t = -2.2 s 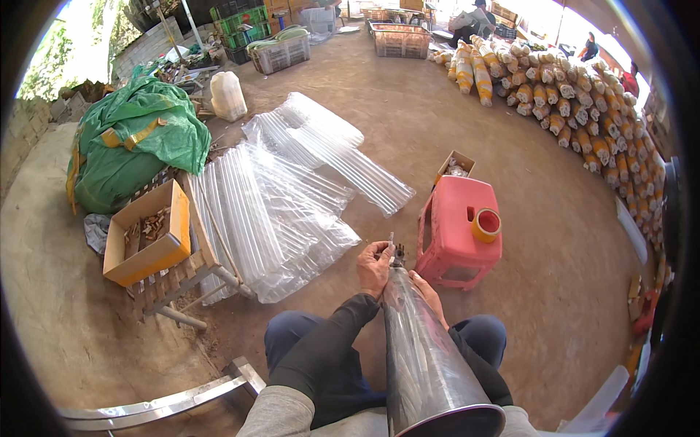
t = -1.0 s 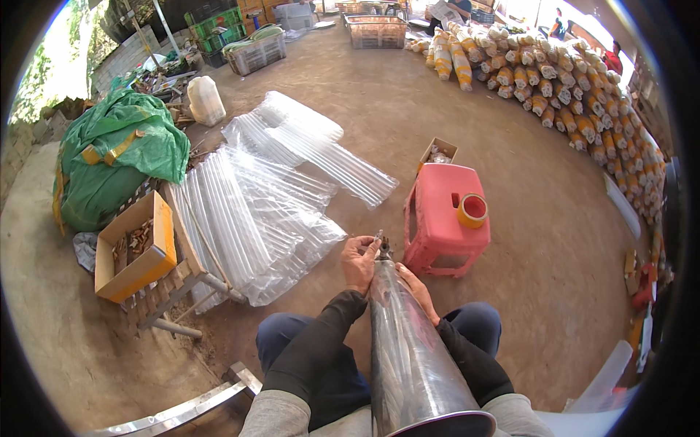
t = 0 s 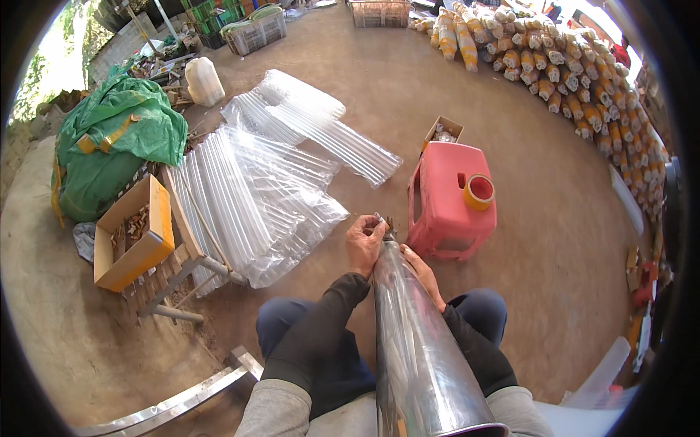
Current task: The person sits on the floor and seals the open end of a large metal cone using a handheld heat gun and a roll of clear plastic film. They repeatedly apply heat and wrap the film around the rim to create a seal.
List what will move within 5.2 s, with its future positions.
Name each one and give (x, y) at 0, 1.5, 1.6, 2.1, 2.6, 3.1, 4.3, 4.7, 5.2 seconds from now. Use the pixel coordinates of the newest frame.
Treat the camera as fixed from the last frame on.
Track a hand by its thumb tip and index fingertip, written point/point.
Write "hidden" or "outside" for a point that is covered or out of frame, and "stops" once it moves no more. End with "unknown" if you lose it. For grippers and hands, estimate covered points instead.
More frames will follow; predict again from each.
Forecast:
large shiny metal cone tube: (419, 341) (420, 355) (420, 355) (420, 355) (422, 355) (421, 355) (420, 343) stops

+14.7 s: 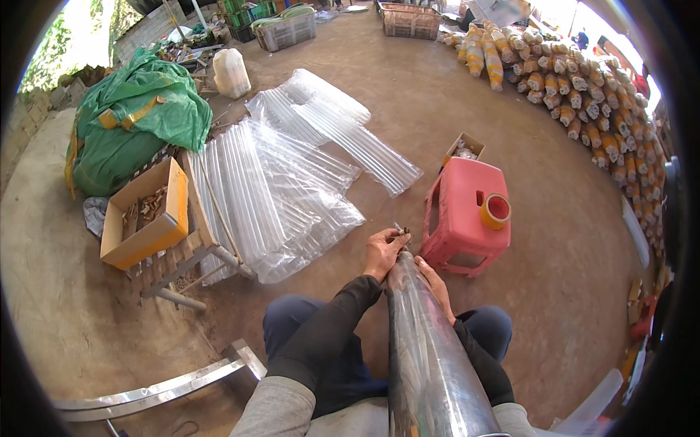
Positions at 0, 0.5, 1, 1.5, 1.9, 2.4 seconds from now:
right hand: (424, 262)/(412, 256) (427, 262)/(415, 255) (424, 262)/(411, 255) (424, 262)/(412, 255) (424, 262)/(412, 254) (442, 266)/(412, 255)

